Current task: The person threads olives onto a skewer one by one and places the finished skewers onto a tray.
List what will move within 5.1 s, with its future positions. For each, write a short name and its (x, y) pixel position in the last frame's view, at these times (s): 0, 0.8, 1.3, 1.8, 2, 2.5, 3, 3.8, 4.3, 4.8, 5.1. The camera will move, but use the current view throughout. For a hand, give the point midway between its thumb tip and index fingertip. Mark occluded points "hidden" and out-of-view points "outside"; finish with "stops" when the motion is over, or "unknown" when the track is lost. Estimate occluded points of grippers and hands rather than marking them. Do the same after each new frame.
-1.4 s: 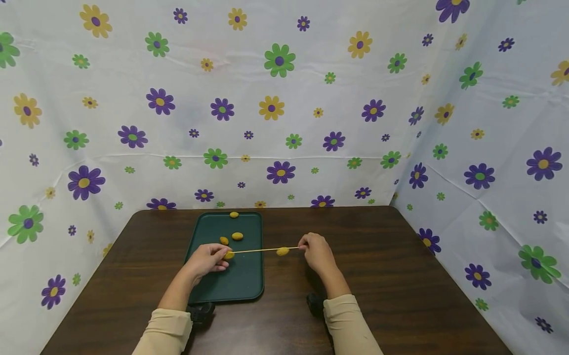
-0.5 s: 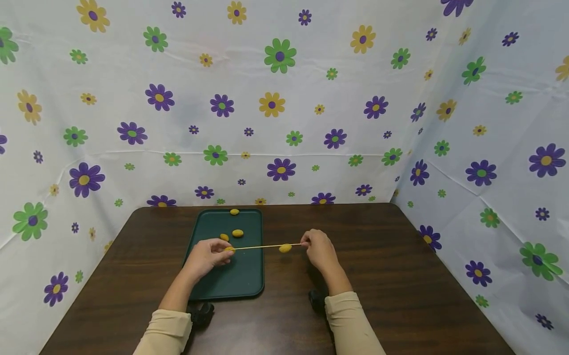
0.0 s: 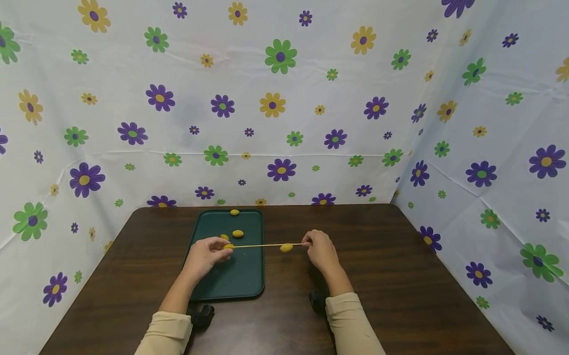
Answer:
wooden skewer: (269, 246) (267, 247) (266, 249) (264, 248) (263, 249) (262, 249) (261, 249) (260, 249) (257, 252) stops
yellow-green olive: (286, 248) (284, 250) (282, 251) (281, 250) (280, 251) (278, 251) (278, 250) (277, 251) (274, 253) stops
yellow-green olive: (229, 248) (229, 249) (230, 249) (231, 250) (231, 250) (233, 251) (234, 251) (236, 251) stops
left hand: (228, 250) (230, 252) (231, 253) (232, 253) (232, 254) (233, 254) (234, 254) (237, 255) (237, 258) stops
right hand: (304, 246) (301, 249) (300, 250) (298, 249) (298, 250) (297, 251) (296, 250) (297, 251) (294, 253) stops

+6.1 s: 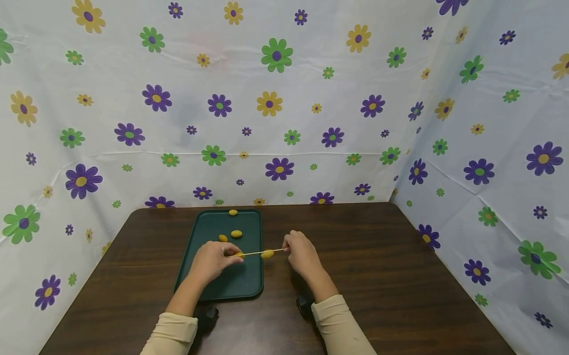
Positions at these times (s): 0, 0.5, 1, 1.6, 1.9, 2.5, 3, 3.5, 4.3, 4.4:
wooden skewer: (252, 253) (251, 254) (249, 255) (249, 254) (250, 254) (248, 254) (247, 256) (247, 257) (270, 240) (271, 238)
yellow-green olive: (268, 254) (266, 255) (265, 256) (264, 255) (264, 255) (261, 255) (260, 256) (258, 257) (288, 243) (290, 242)
yellow-green olive: (239, 255) (240, 255) (240, 256) (243, 255) (243, 256) (244, 256) (244, 257) (245, 258) (276, 242) (277, 241)
left hand: (240, 260) (240, 260) (240, 261) (243, 261) (244, 261) (245, 261) (245, 263) (245, 263) (217, 241) (216, 240)
right hand: (287, 253) (286, 253) (285, 254) (283, 254) (283, 254) (281, 255) (279, 256) (277, 256) (305, 244) (308, 244)

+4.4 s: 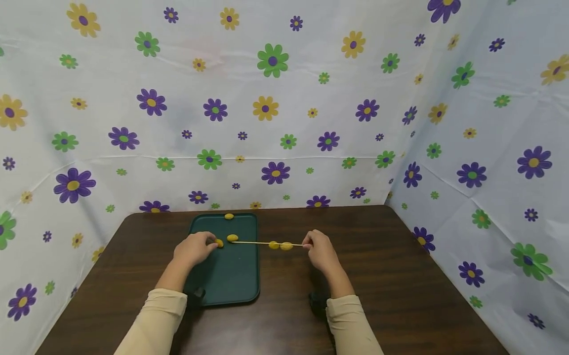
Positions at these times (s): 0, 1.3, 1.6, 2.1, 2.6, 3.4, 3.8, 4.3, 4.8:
wooden skewer: (268, 243) (264, 245) (264, 246) (263, 247) (263, 248) (264, 251) (263, 251) stops
yellow-green olive: (274, 246) (270, 247) (270, 246) (269, 248) (270, 250) (270, 251) (268, 253) stops
yellow-green olive: (219, 244) (218, 247) (221, 248) (225, 250) (224, 252) (225, 254) (227, 256) stops
left hand: (212, 244) (215, 250) (219, 251) (222, 254) (222, 255) (223, 258) (225, 260) stops

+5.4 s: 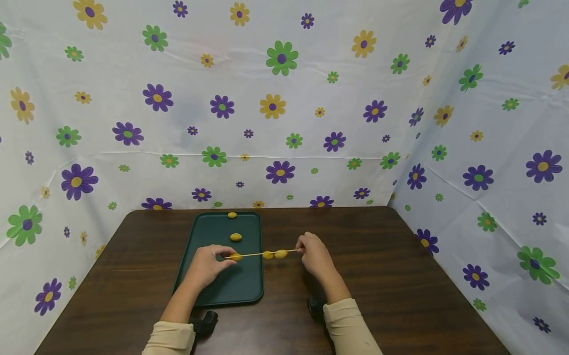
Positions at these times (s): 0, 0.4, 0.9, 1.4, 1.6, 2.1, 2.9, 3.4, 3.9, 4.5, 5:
wooden skewer: (261, 253) (260, 254) (257, 255) (255, 256) (255, 257) (253, 257) (252, 258) (255, 257) (263, 254) (279, 244) (278, 247)
yellow-green olive: (281, 254) (278, 254) (276, 255) (274, 256) (273, 257) (272, 257) (269, 258) (270, 257) (281, 253) (297, 246) (295, 247)
yellow-green olive: (268, 255) (266, 255) (264, 257) (261, 257) (260, 257) (258, 258) (257, 260) (257, 259) (269, 254) (285, 246) (282, 248)
yellow-green olive: (236, 257) (237, 257) (238, 258) (239, 259) (239, 259) (240, 260) (242, 261) (244, 260) (255, 256) (271, 246) (269, 247)
left hand: (234, 262) (235, 262) (235, 263) (236, 264) (237, 264) (238, 264) (240, 265) (241, 265) (227, 246) (222, 236) (231, 235)
right hand: (298, 253) (297, 254) (294, 254) (292, 256) (291, 256) (290, 256) (288, 257) (290, 255) (299, 251) (314, 246) (312, 247)

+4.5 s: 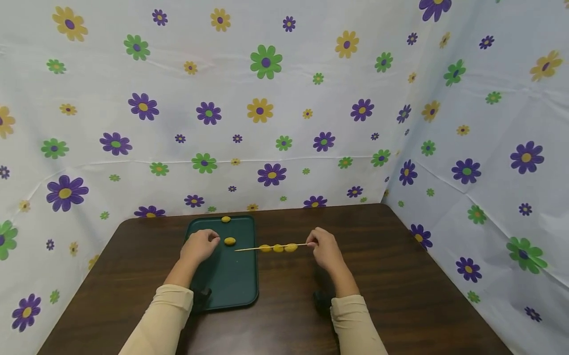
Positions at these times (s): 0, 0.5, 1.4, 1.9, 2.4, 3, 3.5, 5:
wooden skewer: (273, 247) (272, 249) (269, 248) (267, 245) (267, 246) (266, 246) (265, 245) (261, 249)
yellow-green olive: (278, 248) (276, 250) (274, 249) (274, 246) (274, 246) (272, 246) (270, 247) (267, 251)
yellow-green olive: (229, 241) (230, 241) (228, 248) (224, 249) (227, 248) (228, 249) (227, 249) (230, 253)
left hand: (215, 241) (225, 240) (226, 251) (222, 253) (225, 253) (226, 252) (226, 252) (230, 258)

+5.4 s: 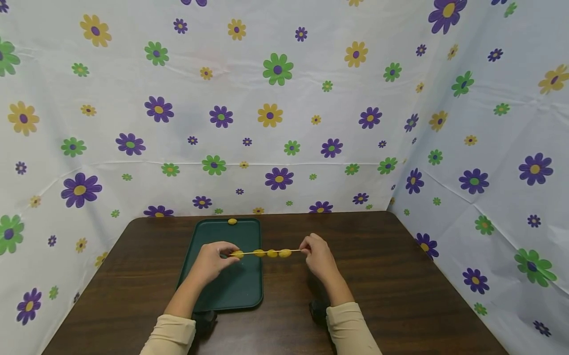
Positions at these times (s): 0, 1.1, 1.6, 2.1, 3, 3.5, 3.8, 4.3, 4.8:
yellow-green olive: (237, 254) (239, 257) (239, 258) (240, 259) (241, 259) (244, 256) (247, 255) (253, 250) (256, 249)
left hand: (236, 259) (238, 262) (238, 262) (239, 264) (240, 264) (237, 255) (228, 245) (222, 240) (227, 229)

